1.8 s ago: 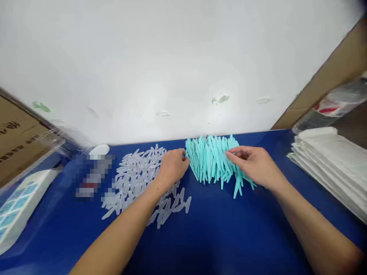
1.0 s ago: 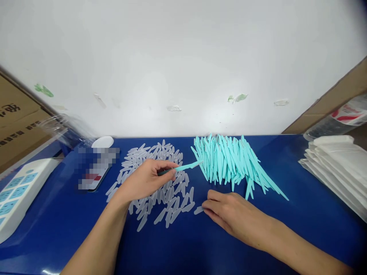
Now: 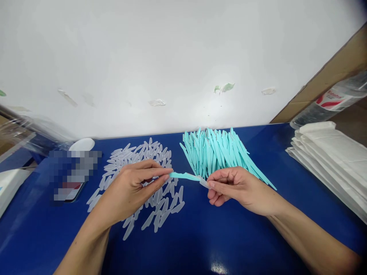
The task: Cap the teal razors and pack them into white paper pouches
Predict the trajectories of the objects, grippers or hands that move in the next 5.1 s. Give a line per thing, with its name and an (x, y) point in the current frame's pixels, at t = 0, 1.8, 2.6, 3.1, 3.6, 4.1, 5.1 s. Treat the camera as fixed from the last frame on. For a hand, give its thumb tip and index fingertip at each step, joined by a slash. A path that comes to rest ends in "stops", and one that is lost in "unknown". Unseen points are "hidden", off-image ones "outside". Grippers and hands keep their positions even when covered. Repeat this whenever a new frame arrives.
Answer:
teal razor: (177, 176) (240, 215) stops
teal razor: (187, 157) (187, 157) (187, 157) (188, 158) (184, 159) (185, 159) (182, 173)
clear plastic razor cap: (204, 183) hidden (258, 206) stops
clear plastic razor cap: hidden hidden (221, 163) (222, 162) (221, 163) (216, 165) (200, 169)
left hand: (165, 176)/(176, 171) (175, 212)/(175, 211) (189, 158)/(183, 169) (185, 155)/(182, 149) (186, 155)/(181, 149) (177, 161)/(183, 155) (168, 183)/(182, 169)
right hand: (206, 186)/(205, 191) (242, 200)/(243, 206) (227, 162)/(225, 162) (229, 159)/(225, 160) (229, 159)/(225, 161) (225, 159)/(222, 164) (208, 164)/(208, 169)

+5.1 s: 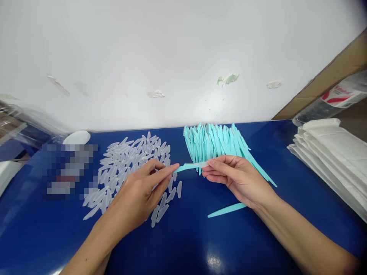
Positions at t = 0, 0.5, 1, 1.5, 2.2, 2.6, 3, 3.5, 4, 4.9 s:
teal razor: (181, 168) (186, 176) (233, 205) (240, 206) (223, 206) stops
teal razor: hidden hidden hidden hidden hidden hidden hidden (198, 143) (162, 171) (180, 178)
clear plastic razor cap: (200, 164) (203, 170) (248, 198) (257, 201) stops
clear plastic razor cap: (179, 189) (179, 189) (179, 189) (179, 189) (179, 189) (179, 189) (179, 199) (188, 191) (191, 172) (190, 176)
left hand: (166, 178)/(181, 164) (178, 183)/(189, 171) (228, 210)/(232, 208) (236, 216)/(237, 222) (175, 216)/(177, 209) (169, 197)/(171, 191) (210, 151)/(204, 155) (198, 143)/(195, 150) (157, 174)/(168, 166) (173, 182)/(183, 176)
right hand: (209, 159)/(208, 164) (210, 169)/(211, 176) (245, 157)/(253, 173) (244, 159)/(247, 169) (218, 182)/(219, 189) (191, 194)/(183, 192) (190, 201)/(191, 204) (196, 192)/(197, 197) (196, 175)/(193, 175) (196, 178)/(191, 177)

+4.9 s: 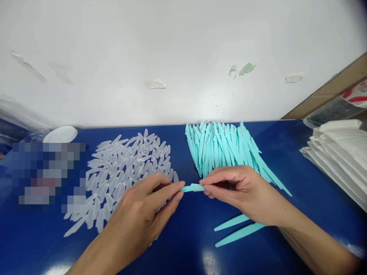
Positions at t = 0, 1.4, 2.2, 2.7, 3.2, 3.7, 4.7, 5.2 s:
teal razor: (183, 189) (186, 204) (238, 209) (230, 215) stops
teal razor: hidden hidden hidden hidden (208, 161) (196, 183) (154, 177) (163, 181)
clear plastic razor cap: (197, 187) (210, 204) (263, 206) stops
clear plastic razor cap: hidden hidden hidden hidden hidden hidden (191, 208) (202, 184)
left hand: (175, 193)/(187, 184) (189, 207)/(193, 213) (245, 215)/(249, 217) (170, 212)/(168, 210) (208, 174)/(203, 186) (183, 208)/(180, 208) (153, 181)/(160, 174) (157, 184)/(168, 177)
right hand: (204, 190)/(197, 187) (219, 203)/(211, 195) (262, 149)/(251, 157) (233, 164)/(233, 171) (227, 168)/(223, 169) (216, 166)/(215, 168) (199, 206)/(199, 213) (211, 188)/(204, 190)

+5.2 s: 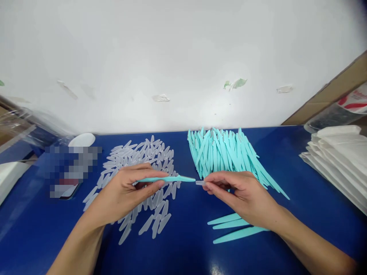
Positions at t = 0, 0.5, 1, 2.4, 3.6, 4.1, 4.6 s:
teal razor: (166, 180) (180, 186) (168, 187) (233, 206) hidden hidden hidden
clear plastic razor cap: (200, 183) (201, 184) (203, 184) (252, 203) hidden hidden hidden
left hand: (162, 181)/(171, 176) (179, 191)/(191, 180) (165, 186)/(159, 201) (235, 207)/(239, 209) (168, 226)/(172, 222) (180, 213)/(184, 220) (200, 150)/(199, 147)
right hand: (208, 186)/(202, 189) (206, 185)/(202, 186) (210, 183)/(203, 177) (245, 152)/(240, 156) (197, 223)/(193, 222) (188, 217)/(189, 222) (190, 220)/(188, 226)

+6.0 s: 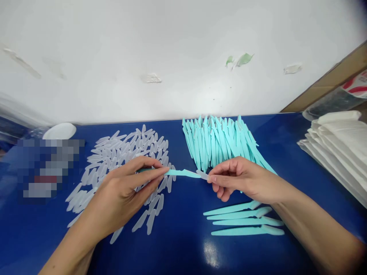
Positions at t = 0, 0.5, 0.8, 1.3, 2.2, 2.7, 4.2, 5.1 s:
teal razor: (169, 173) (164, 170) (164, 170) (181, 179) (230, 199) (229, 211) stops
teal razor: hidden hidden hidden hidden hidden hidden (169, 132) (142, 153)
clear plastic razor cap: (202, 175) (202, 176) (201, 177) (205, 176) (247, 196) (251, 198) stops
left hand: (156, 178)/(172, 171) (155, 178)/(169, 171) (153, 178)/(167, 171) (173, 184)/(187, 177) (233, 210)/(238, 211) (144, 225)/(147, 216) (140, 152)/(140, 151) (130, 158)/(135, 154)
right hand: (207, 187)/(208, 187) (207, 185)/(207, 187) (207, 183)/(209, 189) (213, 185)/(215, 187) (237, 161)/(271, 176) (226, 169)/(230, 179) (235, 152)/(233, 161) (171, 232)/(154, 225)

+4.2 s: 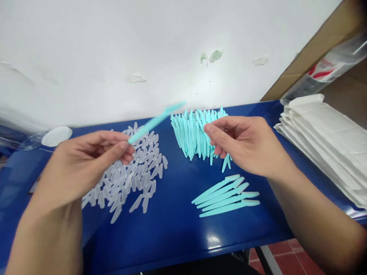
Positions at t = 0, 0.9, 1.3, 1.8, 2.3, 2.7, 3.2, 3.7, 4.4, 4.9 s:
teal razor: (154, 124) (132, 146) (131, 150) (146, 158) (153, 162) (153, 162) (155, 164) (171, 170) (211, 179) (213, 182)
clear plastic razor cap: hidden (141, 206) (132, 228) (178, 154) (180, 157) (181, 157) (183, 157) (186, 163) (224, 172) (231, 170)
left hand: (128, 142)/(129, 142) (122, 150)/(127, 147) (127, 152)/(130, 154) (142, 162)/(145, 162) (150, 166)/(151, 168) (148, 166)/(150, 167) (150, 167)/(152, 167) (172, 173)/(173, 179) (208, 181)/(212, 180) (192, 174)/(199, 166)
right hand: (201, 131)/(206, 142) (162, 209)/(148, 206) (144, 229)/(153, 232) (181, 156)/(184, 165) (182, 160)/(184, 169) (184, 161)/(187, 167) (183, 159)/(187, 167) (187, 166)/(189, 172) (208, 131)/(214, 145) (205, 137)/(210, 150)

